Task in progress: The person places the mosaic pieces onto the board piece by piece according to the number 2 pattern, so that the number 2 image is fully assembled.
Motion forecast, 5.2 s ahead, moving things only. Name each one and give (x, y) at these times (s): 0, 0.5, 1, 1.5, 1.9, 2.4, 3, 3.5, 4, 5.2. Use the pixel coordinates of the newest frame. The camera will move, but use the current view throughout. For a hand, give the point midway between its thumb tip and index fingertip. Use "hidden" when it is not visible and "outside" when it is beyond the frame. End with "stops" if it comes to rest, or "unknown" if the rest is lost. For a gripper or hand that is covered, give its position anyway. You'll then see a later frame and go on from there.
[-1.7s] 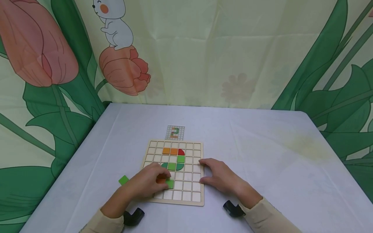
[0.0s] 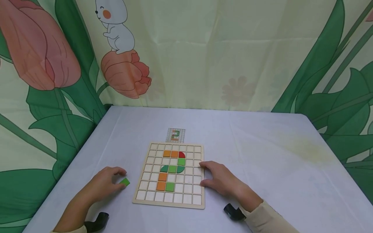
green square mosaic tile: (125, 183) (126, 181) (128, 176) (138, 172) (157, 174) (168, 180) (177, 183) (178, 185) (179, 186) (180, 188)
left hand: (127, 182) (127, 183) (129, 178) (140, 175) (158, 176) (170, 182) (179, 185) (180, 186) stops

